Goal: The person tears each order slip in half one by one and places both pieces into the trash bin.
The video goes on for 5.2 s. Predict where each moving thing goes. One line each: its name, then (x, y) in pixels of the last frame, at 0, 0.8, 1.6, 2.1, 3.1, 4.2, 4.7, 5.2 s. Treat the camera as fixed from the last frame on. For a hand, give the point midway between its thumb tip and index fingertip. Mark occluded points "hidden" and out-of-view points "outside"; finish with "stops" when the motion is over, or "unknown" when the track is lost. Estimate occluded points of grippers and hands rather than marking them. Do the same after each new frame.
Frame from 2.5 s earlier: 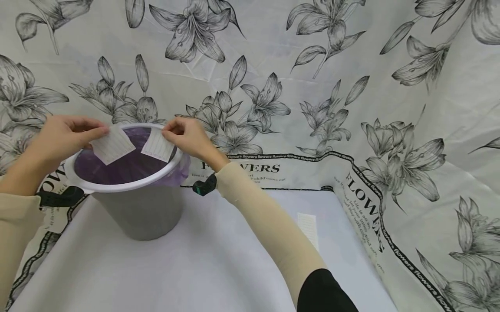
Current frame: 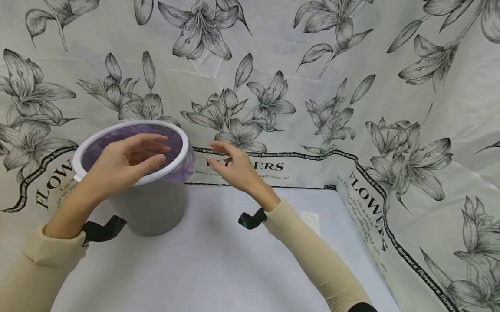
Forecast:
white lined order slip: (268, 196) (268, 196) (268, 196) (268, 196) (257, 202) (237, 223) (237, 233) (237, 245)
left hand: (175, 152) (221, 200) (231, 225) (225, 224) (231, 233) (227, 220) (233, 222) (237, 230)
right hand: (218, 153) (264, 195) (285, 199) (283, 197) (276, 204) (255, 218) (249, 227) (244, 236)

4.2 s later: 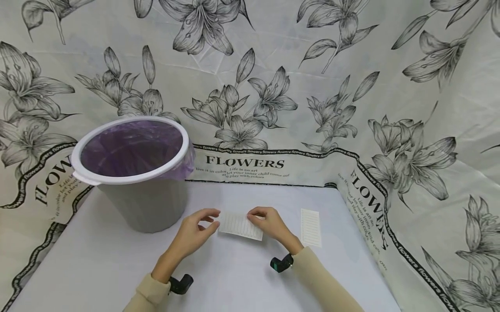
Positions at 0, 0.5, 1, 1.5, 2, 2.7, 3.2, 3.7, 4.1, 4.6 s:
white lined order slip: (241, 226) (237, 236) (235, 247) (234, 251) (233, 253) (233, 256) stops
left hand: (228, 218) (233, 219) (238, 228) (239, 237) (238, 239) stops
right hand: (255, 216) (249, 225) (244, 234) (242, 238) (242, 239) stops

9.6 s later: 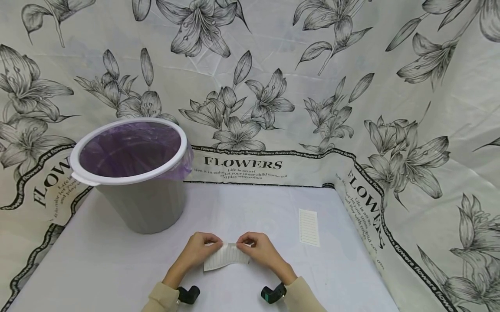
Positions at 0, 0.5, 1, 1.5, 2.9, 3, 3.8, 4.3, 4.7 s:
white lined order slip: (227, 255) (227, 254) (228, 254) (229, 254) (236, 252) (237, 252) (239, 249) (241, 246) (242, 245)
left hand: (231, 243) (230, 241) (230, 241) (229, 241) (223, 241) (223, 239) (221, 236) stops
right hand: (245, 243) (246, 242) (246, 242) (246, 242) (249, 242) (250, 242) (252, 239) (254, 237) (256, 237)

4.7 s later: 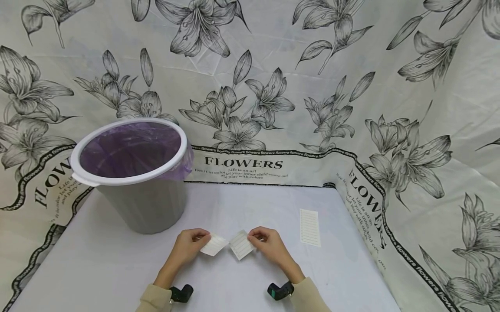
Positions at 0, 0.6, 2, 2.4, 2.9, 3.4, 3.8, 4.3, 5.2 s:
white lined order slip: (242, 245) (243, 244) (246, 233) (243, 230) (241, 223) (239, 217) (238, 210) (236, 208) (228, 192)
torn half of white order slip: (213, 245) (213, 245) (201, 235) (199, 232) (199, 227) (197, 225) (198, 216) (197, 212) (190, 204)
left hand: (219, 235) (217, 234) (207, 221) (208, 217) (208, 213) (207, 209) (206, 207) (207, 201) (202, 191)
right hand: (257, 237) (258, 235) (259, 220) (256, 216) (254, 210) (250, 205) (248, 200) (245, 195) (237, 183)

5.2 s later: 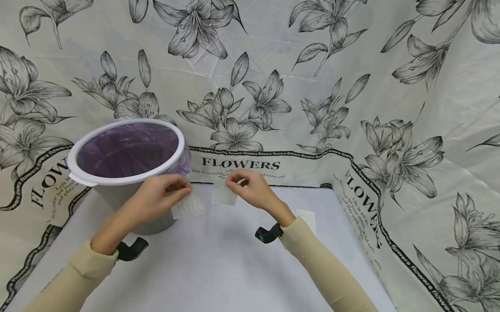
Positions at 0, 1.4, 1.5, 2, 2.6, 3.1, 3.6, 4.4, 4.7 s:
white lined order slip: (225, 192) (203, 173) (200, 171) (193, 167) (179, 155) (170, 143) (162, 140) (161, 143) hidden
torn half of white order slip: (187, 204) (164, 179) (161, 178) (146, 172) (132, 155) (123, 146) (119, 142) (114, 140) (115, 137)
left hand: (200, 192) (170, 166) (166, 164) (149, 158) (131, 143) (122, 133) (116, 128) (113, 127) (115, 124)
right hand: (234, 184) (216, 161) (214, 158) (207, 155) (192, 143) (183, 130) (175, 127) (169, 130) (171, 131)

